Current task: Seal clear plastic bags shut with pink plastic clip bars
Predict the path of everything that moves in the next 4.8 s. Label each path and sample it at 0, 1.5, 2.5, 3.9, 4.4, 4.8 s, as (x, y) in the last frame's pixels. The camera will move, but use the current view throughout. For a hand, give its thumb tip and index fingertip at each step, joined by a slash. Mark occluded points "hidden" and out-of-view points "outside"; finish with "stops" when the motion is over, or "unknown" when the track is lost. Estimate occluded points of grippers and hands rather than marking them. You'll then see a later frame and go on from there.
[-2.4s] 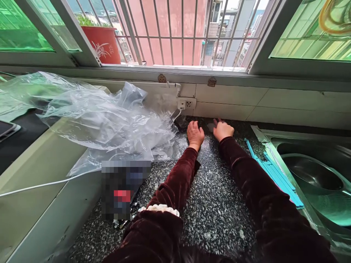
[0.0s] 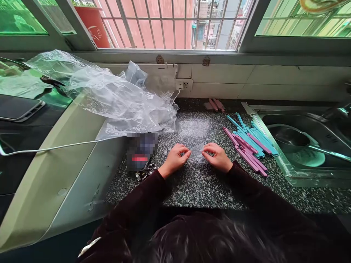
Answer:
small clear plastic bag: (196, 155) (198, 153) (197, 151) (192, 150) (198, 145) (199, 147)
left hand: (190, 151)/(189, 157) (191, 149)/(190, 154) (188, 147)/(185, 151) (183, 141)/(182, 150) (193, 153)/(190, 146) (188, 149)/(190, 150)
right hand: (201, 152)/(202, 155) (205, 147)/(204, 149) (209, 147)/(206, 146) (201, 156)/(200, 155) (208, 149)/(207, 150) (209, 149)/(209, 151)

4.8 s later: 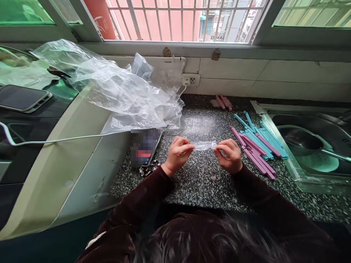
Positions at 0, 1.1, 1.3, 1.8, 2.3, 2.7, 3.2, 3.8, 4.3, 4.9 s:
small clear plastic bag: (204, 146) (206, 147) (204, 149) (206, 151) (201, 151) (200, 155) (199, 160) (200, 159) (200, 158) (202, 162)
left hand: (193, 147)/(195, 149) (194, 148)/(195, 148) (194, 147)/(195, 147) (197, 151)/(195, 152) (198, 148)/(198, 151) (198, 149)/(194, 156) (199, 149)/(194, 153) (199, 149)/(195, 153) (197, 149)/(194, 153) (198, 152)/(196, 155)
right hand: (215, 148)/(214, 150) (215, 151)/(216, 152) (215, 152)/(215, 155) (217, 150)/(217, 153) (212, 152)/(212, 152) (213, 153)/(212, 156) (211, 152)/(212, 155) (211, 151)/(209, 148) (210, 151)/(212, 155) (209, 153)/(210, 156)

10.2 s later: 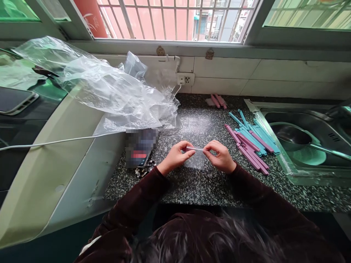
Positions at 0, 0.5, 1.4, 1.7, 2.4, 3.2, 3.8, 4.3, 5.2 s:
small clear plastic bag: (195, 157) (193, 151) (190, 150) (192, 150) (191, 150) (191, 153) (190, 152) (191, 151) (190, 155)
pink plastic clip bar: (233, 134) (234, 134) (207, 135) (196, 144) (193, 147) stops
left hand: (195, 151)/(193, 152) (192, 149)/(191, 150) (188, 145)/(191, 144) (188, 145)/(190, 146) (190, 143)/(187, 149) (192, 143)/(187, 150) (189, 145)/(189, 146) (188, 140)/(185, 149) (188, 140)/(187, 148)
right hand: (204, 150)/(205, 154) (234, 134)/(236, 138) (213, 142)/(215, 145) (205, 150)/(207, 153) (202, 152)/(203, 154) (197, 149)/(199, 148) (200, 147)/(202, 146) (200, 148)/(200, 147) (200, 147)/(199, 146)

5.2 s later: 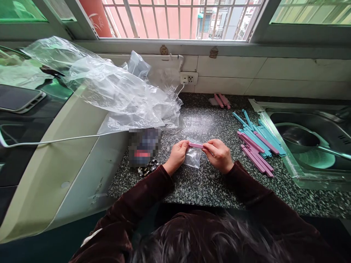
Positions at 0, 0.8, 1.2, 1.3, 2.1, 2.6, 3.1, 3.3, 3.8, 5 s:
small clear plastic bag: (193, 155) (193, 155) (193, 154) (193, 154) (192, 153) (191, 152) (191, 152) (191, 152) (190, 151) (188, 150)
pink plastic clip bar: (196, 145) (197, 146) (196, 145) (196, 145) (197, 144) (198, 144) (199, 144) (199, 144) (200, 144) (207, 142)
left hand: (191, 140)/(190, 148) (189, 140)/(191, 146) (190, 139)/(191, 145) (190, 139)/(191, 146) (189, 138)/(188, 146) (188, 138)/(188, 146) (188, 138)/(188, 146) (188, 137)/(187, 146) (185, 137)/(187, 144) (183, 134)/(184, 143)
right hand: (203, 148)/(202, 146) (204, 148)/(202, 146) (204, 147)/(202, 145) (204, 147)/(202, 145) (205, 147)/(202, 145) (206, 148)/(203, 144) (208, 147)/(206, 143) (209, 147)/(207, 143) (211, 147)/(210, 143) (217, 145)/(218, 143)

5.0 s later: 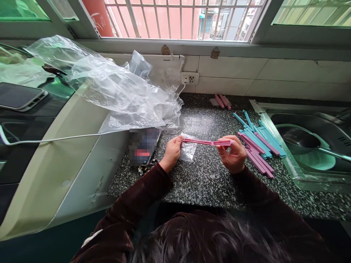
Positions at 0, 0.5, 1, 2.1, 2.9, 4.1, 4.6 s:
small clear plastic bag: (188, 150) (187, 148) (186, 147) (184, 147) (185, 149) (193, 153) (194, 155)
pink plastic clip bar: (207, 142) (210, 143) (211, 143) (209, 142) (210, 147) (218, 141) (211, 146)
left hand: (183, 134)/(184, 143) (182, 134)/(184, 140) (180, 132)/(183, 138) (179, 131)/(182, 138) (182, 134)/(183, 141) (193, 146)/(192, 145) (195, 146)/(193, 147)
right hand: (218, 145)/(218, 143) (220, 146)/(220, 143) (221, 146)/(221, 142) (222, 144)/(221, 142) (206, 149)/(209, 144) (212, 143)/(214, 141) (207, 147)/(208, 145)

